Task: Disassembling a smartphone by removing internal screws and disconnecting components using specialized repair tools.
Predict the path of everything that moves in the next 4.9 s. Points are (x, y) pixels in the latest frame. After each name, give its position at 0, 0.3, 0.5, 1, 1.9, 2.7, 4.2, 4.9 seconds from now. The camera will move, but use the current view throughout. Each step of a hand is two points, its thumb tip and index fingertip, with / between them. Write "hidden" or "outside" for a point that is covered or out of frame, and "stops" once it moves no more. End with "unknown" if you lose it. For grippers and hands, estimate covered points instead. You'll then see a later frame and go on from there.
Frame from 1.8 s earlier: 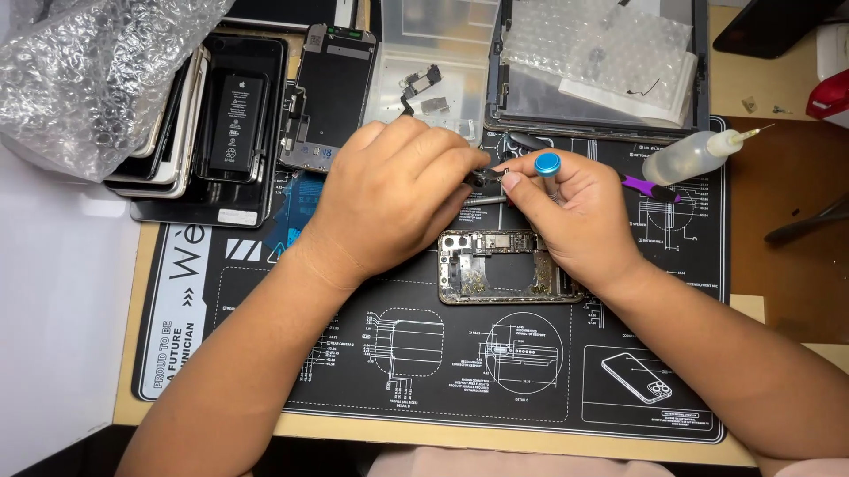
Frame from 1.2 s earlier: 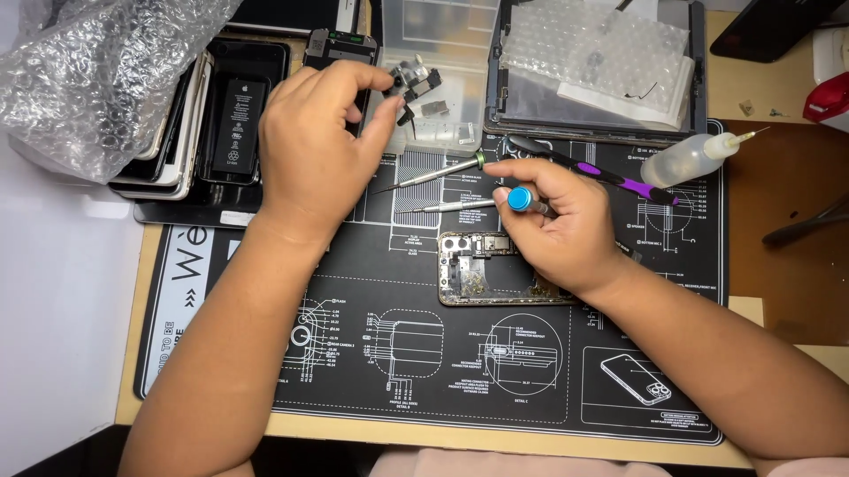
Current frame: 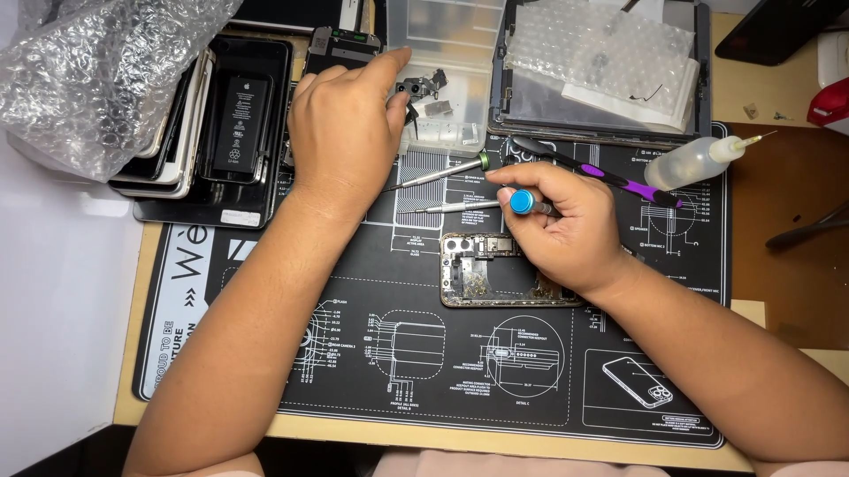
open smartphone chassis: (509, 272) (509, 272) (509, 272) (509, 274) (510, 271) (504, 278) (492, 281) (492, 281)
blue-capped screwdriver: (536, 205) (537, 202) (541, 201) (517, 234) (544, 217) (565, 201) (575, 240) (582, 215)
green-capped screwdriver: (435, 175) (435, 175) (435, 175) (435, 175) (435, 175) (435, 175) (459, 168) (471, 168)
left hand: (403, 103)/(403, 55) (380, 70)/(390, 63) (411, 111)/(411, 122) (427, 321)/(419, 235) (447, 310)/(441, 228) (467, 326)/(475, 233) (412, 199)/(425, 195) (423, 187)/(435, 187)
right hand: (504, 193)/(492, 178) (504, 189)/(495, 180) (513, 189)/(504, 186) (495, 207)/(488, 213) (523, 204)/(515, 206) (557, 211)/(537, 205) (588, 252)/(606, 253) (587, 233)/(615, 238)

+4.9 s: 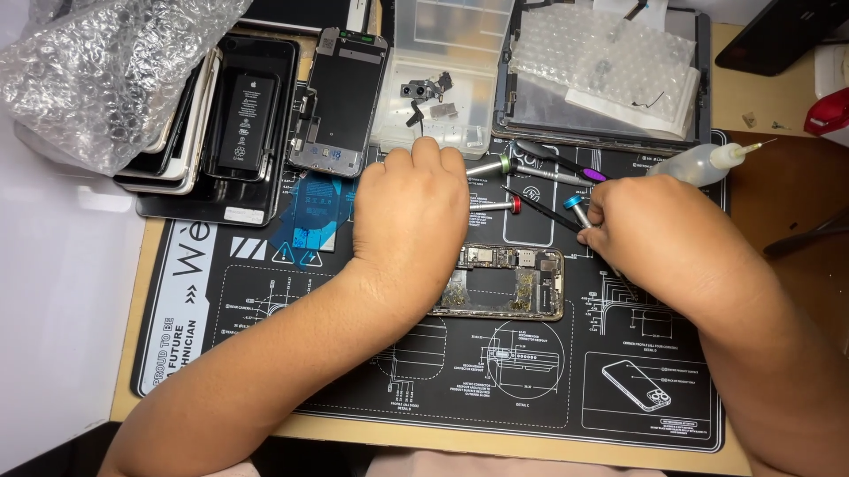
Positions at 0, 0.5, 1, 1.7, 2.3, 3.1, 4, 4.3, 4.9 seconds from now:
open smartphone chassis: (494, 282) (494, 282) (496, 282) (489, 284) (488, 286) (482, 288) stops
green-capped screwdriver: (478, 170) (562, 164) (619, 167) (537, 231) (518, 238) (509, 245) (504, 244) stops
left hand: (427, 188)/(439, 188) (525, 189)/(514, 184) (427, 334)/(472, 220) (439, 301)/(459, 242) (435, 296)/(456, 243) (460, 299)/(455, 243) (453, 244)/(441, 249) (453, 245)/(439, 247) (451, 245)/(438, 243)
right hand: (588, 236)/(616, 242) (546, 216)/(539, 151) (597, 165)/(593, 159) (518, 235)/(571, 200) (497, 240)/(533, 221) (497, 248)/(523, 231) (500, 245)/(510, 236) (501, 248)/(509, 238) (492, 257)/(506, 237)

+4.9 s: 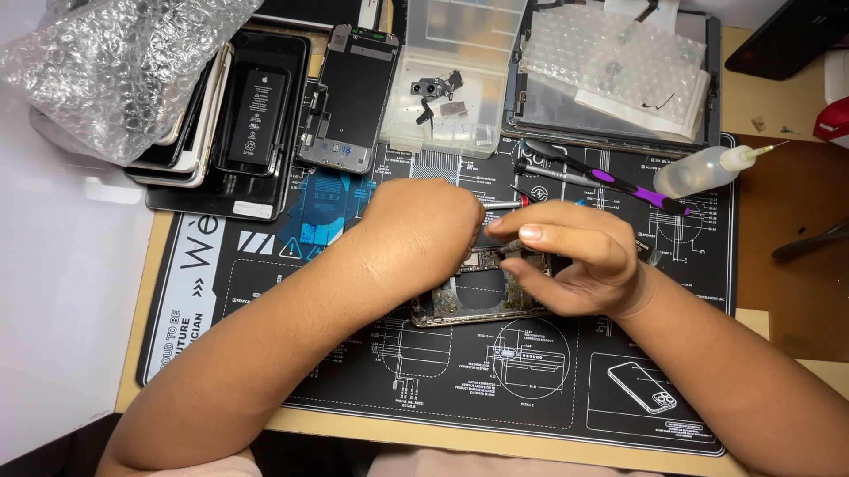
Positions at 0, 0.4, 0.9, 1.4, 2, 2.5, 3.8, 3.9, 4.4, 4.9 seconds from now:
green-capped screwdriver: (512, 245) (515, 244) (516, 241) (520, 237) (517, 237) (526, 230) stops
right hand: (502, 255)/(518, 234) (506, 248)/(524, 233) (512, 249)/(528, 231) (504, 244)/(529, 220) (500, 243)/(520, 219) (518, 241)/(540, 203) (508, 241)/(529, 213) (510, 243)/(531, 206) stops

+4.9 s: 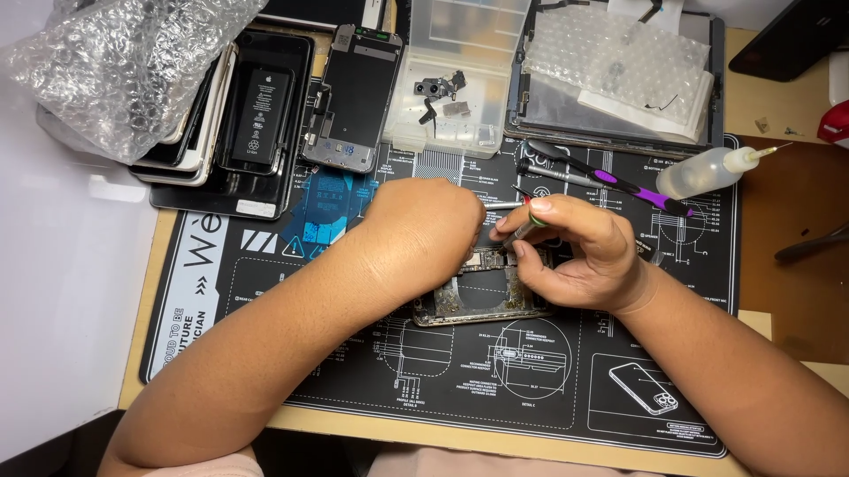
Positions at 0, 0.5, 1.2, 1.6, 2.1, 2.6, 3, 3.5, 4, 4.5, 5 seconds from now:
right hand: (511, 246)/(531, 206) (513, 243)/(535, 206) (503, 244)/(529, 213) (508, 239)/(529, 209) (511, 243)/(529, 208) (509, 244)/(531, 210) (509, 244)/(532, 218) (505, 246)/(525, 227) (510, 253)/(526, 235) (510, 247)/(530, 224) (511, 247)/(529, 218)

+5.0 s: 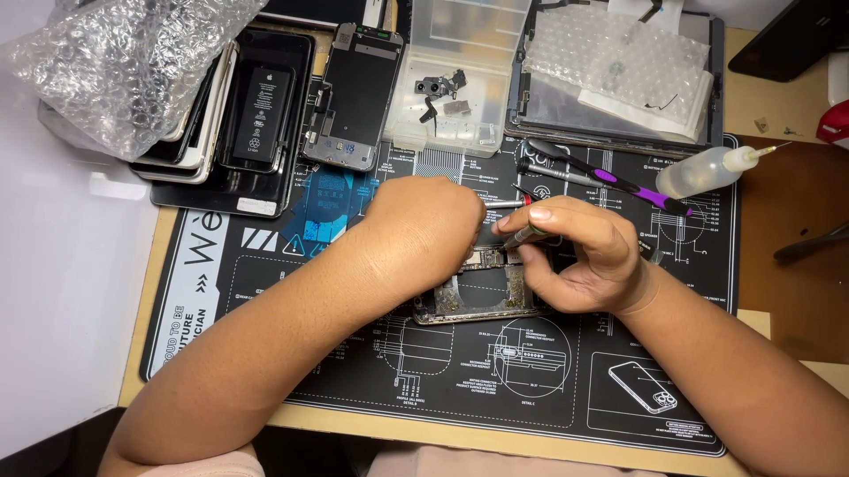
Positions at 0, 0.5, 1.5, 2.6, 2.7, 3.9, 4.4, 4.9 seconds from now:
green-capped screwdriver: (523, 236) (525, 229) (526, 227) (523, 231) (523, 231) (525, 227) (530, 218) (532, 223)
right hand: (511, 245)/(529, 215) (516, 244)/(537, 203) (515, 241)/(540, 200) (506, 242)/(528, 209) (507, 242)/(526, 211) (515, 243)/(535, 203) (521, 236)/(546, 183) (514, 242)/(545, 197)

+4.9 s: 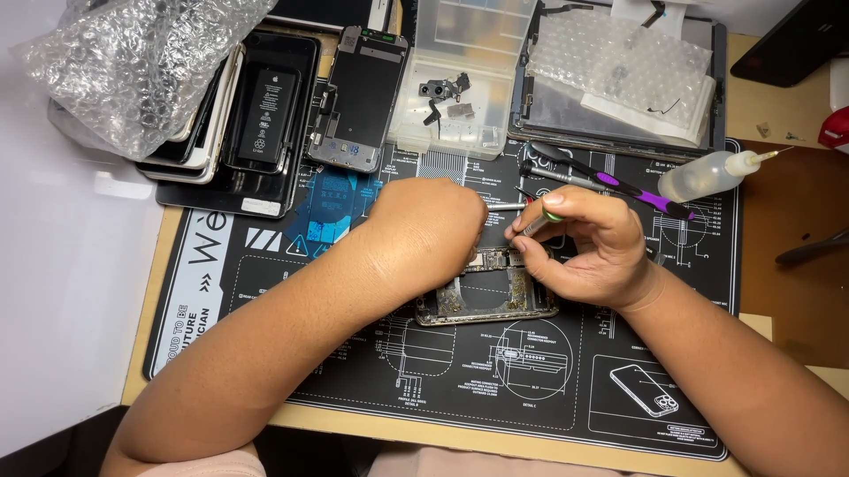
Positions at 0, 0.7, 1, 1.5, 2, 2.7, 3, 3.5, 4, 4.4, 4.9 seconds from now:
green-capped screwdriver: (535, 225) (540, 218) (537, 220) (538, 220) (536, 225) (561, 232) (560, 232) (551, 233) (558, 233) (576, 223) (598, 202)
left hand: (462, 246)/(453, 240) (475, 255)/(459, 228) (475, 264)/(463, 230) (472, 265)/(466, 230) (468, 260)/(467, 230) (473, 285)/(467, 265) (483, 269)/(467, 266) (484, 269)/(474, 263) (485, 265)/(481, 262) (479, 258)/(484, 256) (494, 261)/(493, 241)
right hand: (516, 244)/(548, 199) (523, 239)/(558, 185) (519, 240)/(554, 187) (521, 240)/(553, 188) (515, 243)/(551, 198) (539, 246)/(603, 206) (540, 248)/(601, 209) (529, 245)/(583, 210) (537, 245)/(596, 216) (562, 233)/(626, 213) (580, 205)/(661, 190)

